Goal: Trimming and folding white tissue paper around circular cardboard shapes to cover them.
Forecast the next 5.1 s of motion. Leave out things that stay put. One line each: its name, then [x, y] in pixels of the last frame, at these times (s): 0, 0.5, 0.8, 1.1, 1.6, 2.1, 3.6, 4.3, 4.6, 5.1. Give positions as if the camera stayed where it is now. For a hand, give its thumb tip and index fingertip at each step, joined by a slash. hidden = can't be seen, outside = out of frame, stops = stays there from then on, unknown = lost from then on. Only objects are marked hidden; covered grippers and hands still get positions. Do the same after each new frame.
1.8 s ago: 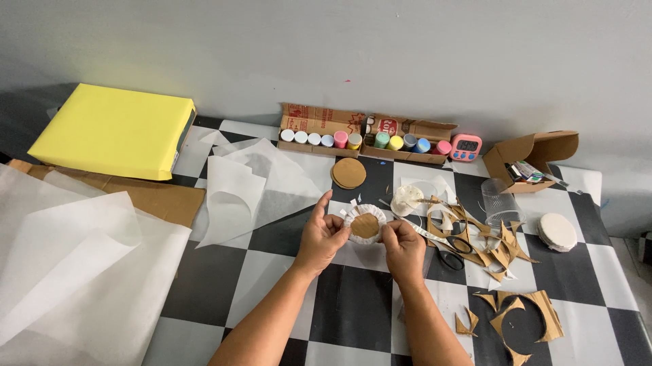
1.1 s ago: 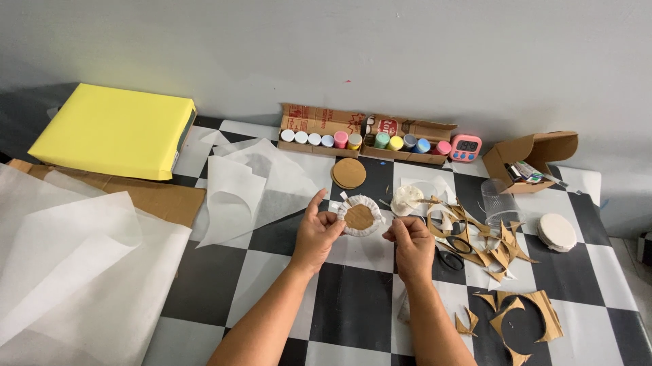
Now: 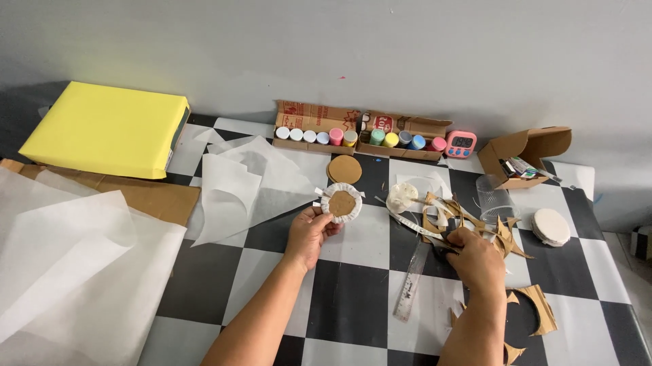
tissue-covered cardboard disc: [342, 203] [336, 199] [332, 196] [329, 194] [334, 195] [337, 196] [358, 215] [361, 225] stops
black-handled scissors: [433, 238] [411, 236] [396, 226] [376, 225] [376, 224] [377, 224] [369, 263] stops
left hand: [335, 214]/[331, 213] [327, 212]/[325, 211] [324, 207]/[321, 207] [323, 205]/[320, 204] [328, 208]/[326, 207] [331, 210]/[329, 208] [342, 219]/[342, 209] stops
right hand: [450, 259]/[449, 242] [427, 264]/[429, 255] [391, 251]/[399, 228] [374, 253]/[382, 228] [371, 249]/[378, 227] [373, 247]/[380, 227] [371, 240]/[370, 223] [365, 236]/[366, 234] stops

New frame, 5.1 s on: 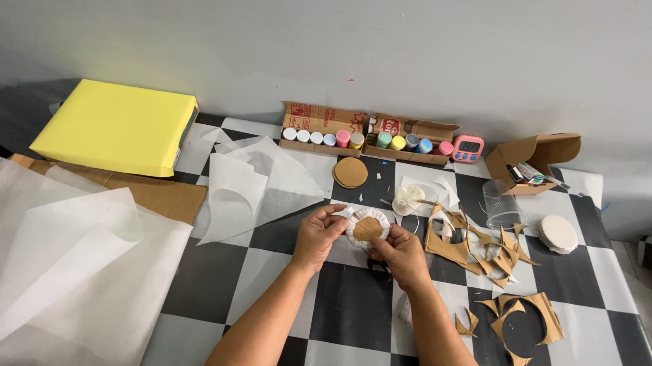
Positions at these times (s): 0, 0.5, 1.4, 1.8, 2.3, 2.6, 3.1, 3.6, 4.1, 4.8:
left hand: [347, 221]/[344, 207] [344, 224]/[336, 195] [335, 217]/[333, 199] [341, 218]/[336, 199] [346, 224]/[338, 196] [346, 227]/[338, 194] [346, 230]/[337, 192] [347, 233]/[337, 193] [348, 230]/[340, 195] [342, 218]/[341, 201]

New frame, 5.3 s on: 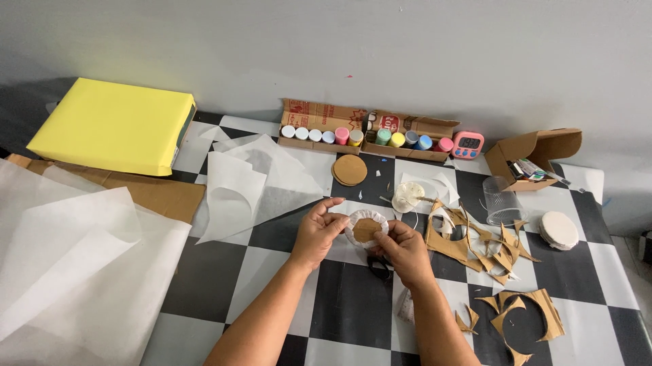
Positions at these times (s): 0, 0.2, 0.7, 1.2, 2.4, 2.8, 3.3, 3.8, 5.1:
tissue-covered cardboard disc: [367, 229] [367, 230] [367, 231] [366, 231] [367, 222] [363, 219] [372, 223] [536, 218] [566, 229]
left hand: [348, 221]/[343, 200] [348, 222]/[343, 200] [347, 224]/[337, 192] [349, 223]/[336, 189] [340, 213]/[337, 195] [347, 222]/[338, 196] [340, 212]/[337, 196] [327, 205]/[333, 232] [336, 213]/[343, 225]
right hand: [376, 233]/[375, 233] [375, 233]/[374, 232] [376, 234]/[375, 232] [375, 234]/[373, 233] [384, 227]/[387, 221] [390, 227]/[389, 220] [387, 232]/[386, 236] [537, 235]/[536, 244] [357, 216]/[354, 206]

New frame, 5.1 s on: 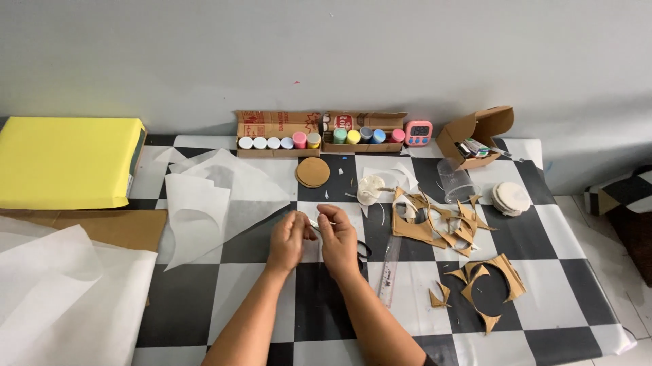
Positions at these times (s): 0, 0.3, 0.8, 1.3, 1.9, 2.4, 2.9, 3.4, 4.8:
cut white tissue paper sheet: [218, 201] [218, 201] [218, 201] [218, 201] [218, 201] [218, 201] [214, 204] [284, 245] [275, 268]
left hand: [303, 216]/[312, 226] [315, 219]/[314, 218] [304, 214]/[307, 204] [306, 221]/[307, 208] [321, 228]/[318, 206] [284, 205]/[284, 205] [285, 213]/[276, 228] [284, 224]/[278, 217] [296, 267]/[294, 241]
right hand: [324, 215]/[319, 206] [322, 220]/[316, 205] [303, 227]/[302, 214] [315, 219]/[312, 214] [339, 206]/[333, 214] [319, 227]/[321, 224] [320, 225]/[324, 218] [298, 251]/[299, 239] [307, 185]/[322, 163]

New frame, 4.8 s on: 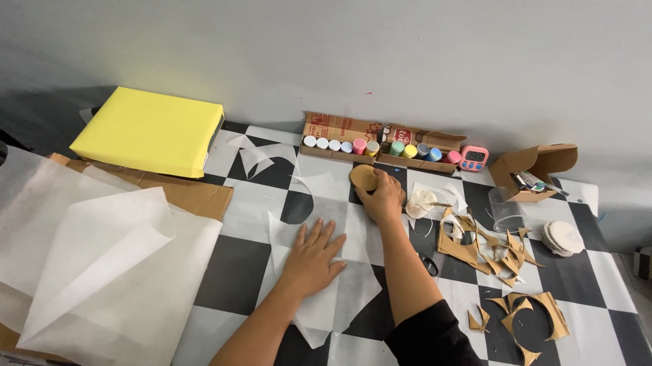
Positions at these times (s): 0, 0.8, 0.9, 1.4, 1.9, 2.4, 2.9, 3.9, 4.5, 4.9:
cut white tissue paper sheet: [322, 259] [322, 259] [322, 259] [322, 259] [322, 259] [322, 259] [322, 259] [314, 232] [335, 241] [327, 236]
plain brown cardboard disc: [364, 178] [333, 203] [334, 204] [330, 207] [330, 209] [331, 209] [332, 209] [375, 215] [354, 245] [315, 244]
left hand: [344, 262]/[343, 238] [341, 260]/[334, 233] [342, 262]/[335, 233] [342, 262]/[335, 231] [342, 260]/[337, 230] [342, 261]/[335, 231] [342, 260]/[335, 231] [309, 229]/[302, 210] [326, 259]/[319, 236] [283, 239]/[280, 228]
right hand: [359, 189]/[376, 172] [359, 217]/[364, 191] [354, 218]/[353, 203] [344, 221]/[343, 212] [345, 223]/[344, 209] [351, 219]/[347, 207] [344, 220]/[342, 211] [386, 224]/[390, 210] [370, 247]/[369, 235] [323, 247]/[324, 237]

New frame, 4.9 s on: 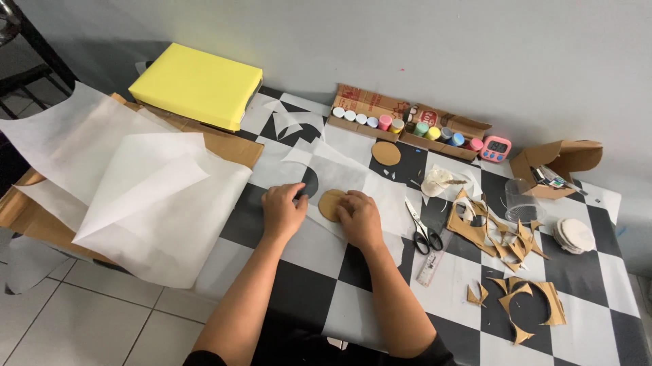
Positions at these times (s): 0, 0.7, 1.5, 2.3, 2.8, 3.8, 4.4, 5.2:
black-handled scissors: [421, 227] [421, 227] [421, 227] [421, 227] [416, 219] [423, 224] [404, 218] [395, 230]
cut white tissue paper sheet: [346, 198] [346, 198] [346, 198] [346, 198] [346, 198] [328, 195] stops
left hand: [304, 197]/[303, 186] [315, 213]/[308, 195] [312, 193]/[317, 177] [332, 210]/[335, 197] [332, 209]/[332, 204] [336, 205]/[336, 199] [335, 206]/[335, 199] [332, 206]/[329, 206]
right hand: [340, 208]/[342, 200] [328, 215]/[330, 207] [332, 219]/[336, 210] [335, 218]/[340, 207] [417, 234]/[418, 223] [427, 246]/[433, 228] [411, 239]/[413, 226] [389, 247]/[393, 235]

